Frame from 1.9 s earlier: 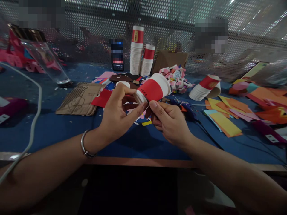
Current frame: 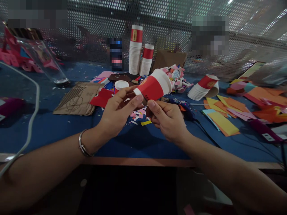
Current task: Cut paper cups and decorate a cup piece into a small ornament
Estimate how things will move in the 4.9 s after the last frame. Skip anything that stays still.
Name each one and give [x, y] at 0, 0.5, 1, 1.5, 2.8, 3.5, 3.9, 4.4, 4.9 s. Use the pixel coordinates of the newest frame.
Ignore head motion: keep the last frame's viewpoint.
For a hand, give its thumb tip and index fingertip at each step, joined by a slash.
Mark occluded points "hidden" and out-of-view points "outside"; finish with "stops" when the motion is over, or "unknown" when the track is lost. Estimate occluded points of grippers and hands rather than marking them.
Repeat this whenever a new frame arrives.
red and white paper cup: [153, 87] [153, 87] [154, 85] [151, 87] [151, 90] [151, 86] [145, 84] [152, 89] [151, 90]
left hand: [143, 97]/[140, 88] [143, 98]/[139, 89] [146, 101]/[139, 91] [146, 103]/[140, 93] [144, 99]/[138, 95] [143, 98]/[135, 86] [139, 93]/[132, 86] [148, 107]/[138, 92] [143, 99]/[135, 92]

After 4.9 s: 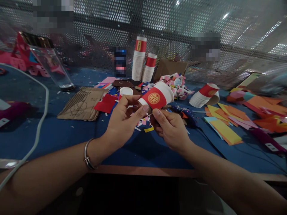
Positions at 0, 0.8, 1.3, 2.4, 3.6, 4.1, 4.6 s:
left hand: [148, 107]/[140, 99] [153, 113]/[142, 99] [150, 111]/[140, 98] [150, 110]/[142, 100] [151, 110]/[141, 99] [153, 115]/[142, 100] unknown

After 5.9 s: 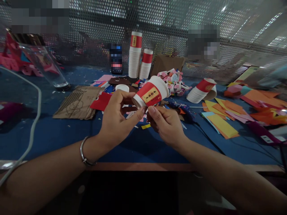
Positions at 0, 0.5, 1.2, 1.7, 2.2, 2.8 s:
red and white paper cup: [151, 93] [152, 93] [151, 93] [152, 93] [144, 104] [143, 105]
round white paper cup base: hidden hidden [137, 107] [137, 108] [128, 95] [124, 95]
small metal scissors: [147, 112] [147, 112] [146, 111] [146, 111] [157, 103] [158, 107]
left hand: [147, 109]/[135, 98] [146, 112]/[136, 98] [145, 114]/[137, 101] [143, 112]/[137, 102] [132, 97]/[126, 90] [122, 90]/[123, 87]
right hand: [149, 107]/[152, 123] [148, 107]/[152, 124] [147, 106]/[154, 124] [146, 106]/[152, 122] [153, 101]/[159, 114] [150, 108]/[151, 105]

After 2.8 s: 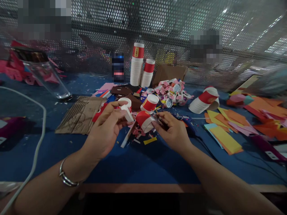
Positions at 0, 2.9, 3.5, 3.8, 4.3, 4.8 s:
red and white paper cup: [145, 121] hidden [211, 96] stops
round white paper cup base: [127, 114] [139, 122] [142, 122] [143, 124] stops
small metal scissors: [161, 122] hidden [152, 126] [153, 129] stops
left hand: [126, 109]/[126, 105] [146, 130]/[140, 115] [148, 127]/[138, 114] [148, 130]/[136, 114] [148, 132]/[138, 117] [149, 132]/[139, 118]
right hand: [153, 123]/[153, 119] [185, 97]/[189, 99] [148, 132]/[149, 127] [148, 136]/[152, 131] [149, 136]/[153, 137] [150, 136]/[153, 137]

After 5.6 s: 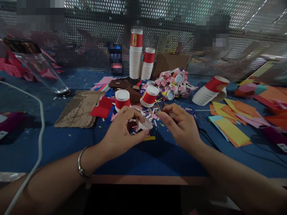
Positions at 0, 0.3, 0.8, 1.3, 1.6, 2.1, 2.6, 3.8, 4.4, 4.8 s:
round white paper cup base: [144, 124] [151, 135] [149, 140] stops
red and white paper cup: [122, 100] [122, 100] [124, 101] [136, 98] [143, 107] [138, 114] [144, 116] [151, 105] [145, 98] [146, 99]
small metal scissors: [159, 109] [159, 108] [162, 109] [159, 109] [163, 110] [158, 113] [162, 115] [171, 110] [151, 118] [150, 118]
left hand: [148, 131]/[143, 123] [149, 146]/[146, 142] [134, 109]/[127, 90] [138, 110]/[127, 91] [144, 120]/[139, 97] [140, 112]/[138, 94] [146, 127]/[150, 107] [148, 117]/[148, 105] [146, 117]/[139, 90] [145, 118]/[137, 94]
right hand: [157, 114]/[162, 119] [159, 111]/[167, 116] [157, 112]/[165, 115] [155, 116]/[162, 118] [158, 115]/[165, 115] [152, 120]/[158, 117] [155, 121]/[158, 118] [158, 113]/[166, 114] [151, 122]/[149, 121] [151, 121]/[150, 125]

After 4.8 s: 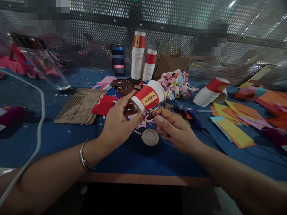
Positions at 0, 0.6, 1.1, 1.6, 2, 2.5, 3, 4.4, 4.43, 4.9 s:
red and white paper cup: [148, 97] [147, 98] [147, 99] [147, 100] [146, 99] [146, 100] [150, 100] [154, 101] stops
left hand: [147, 114]/[139, 91] [144, 113]/[138, 92] [143, 114]/[139, 94] [141, 115]/[141, 95] [142, 114]/[139, 94] [142, 115]/[141, 95] [147, 115]/[144, 97] [148, 107]/[144, 102] [148, 107]/[144, 102] [148, 110]/[144, 100]
right hand: [153, 116]/[152, 121] [153, 114]/[154, 122] [153, 114]/[154, 123] [152, 116]/[155, 125] [152, 115]/[154, 125] [152, 115]/[155, 126] [153, 111]/[155, 124] [154, 115]/[158, 127] stops

